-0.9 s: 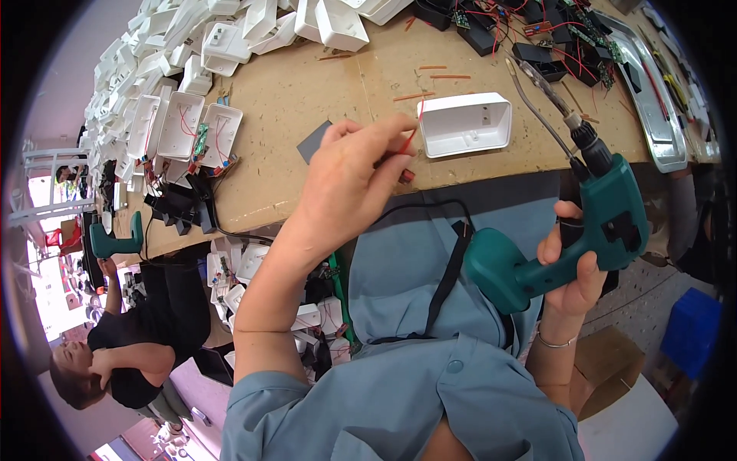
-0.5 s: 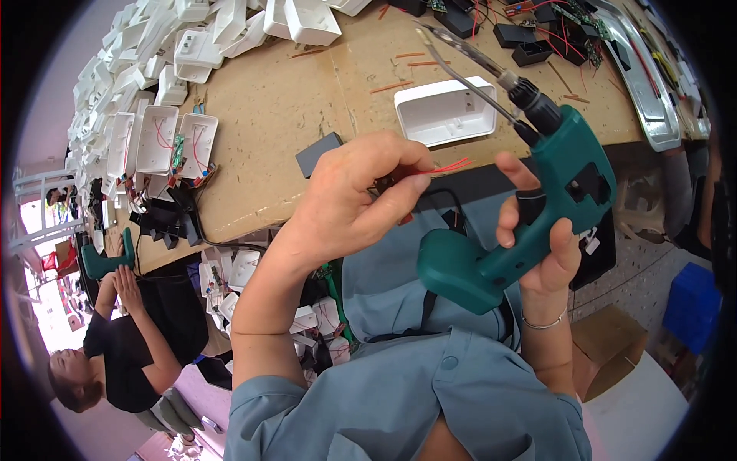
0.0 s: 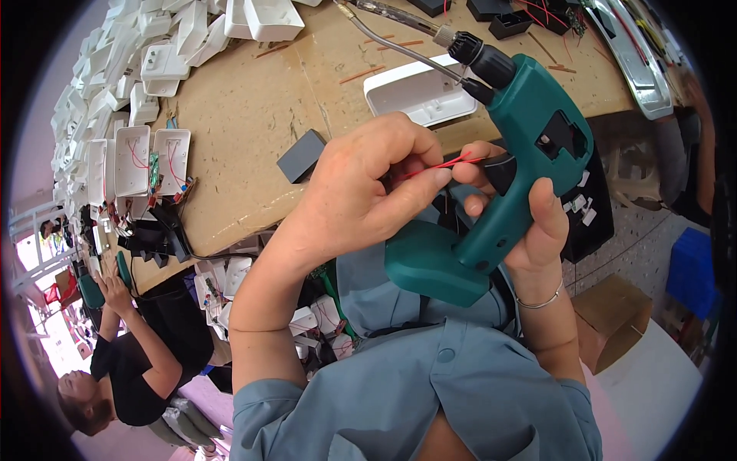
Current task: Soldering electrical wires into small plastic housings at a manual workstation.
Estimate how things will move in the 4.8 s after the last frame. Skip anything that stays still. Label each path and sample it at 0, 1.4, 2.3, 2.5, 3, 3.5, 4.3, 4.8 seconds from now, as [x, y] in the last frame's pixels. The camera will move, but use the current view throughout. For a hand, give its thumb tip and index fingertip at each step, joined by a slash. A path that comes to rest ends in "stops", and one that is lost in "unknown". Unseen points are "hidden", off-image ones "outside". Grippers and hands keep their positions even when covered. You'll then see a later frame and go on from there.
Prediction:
green soldering gun: [530, 144] [611, 174] [575, 227] [572, 218] [577, 219] [572, 208] [569, 200] [568, 201]
red wire assembly: [440, 166] [442, 126] [434, 83] stops
left hand: [430, 168]/[431, 164] [431, 133]/[435, 129] [424, 92]/[420, 89] [431, 92]/[426, 84] [433, 96]/[425, 89] [433, 93]/[429, 87] [428, 96]/[426, 88] [427, 96]/[425, 87]
right hand: [552, 171]/[485, 124] [609, 216]/[577, 143] [549, 272]/[560, 207] [549, 262]/[559, 201] [552, 266]/[565, 200] [547, 253]/[563, 191] [537, 246]/[557, 188] [533, 251]/[558, 202]

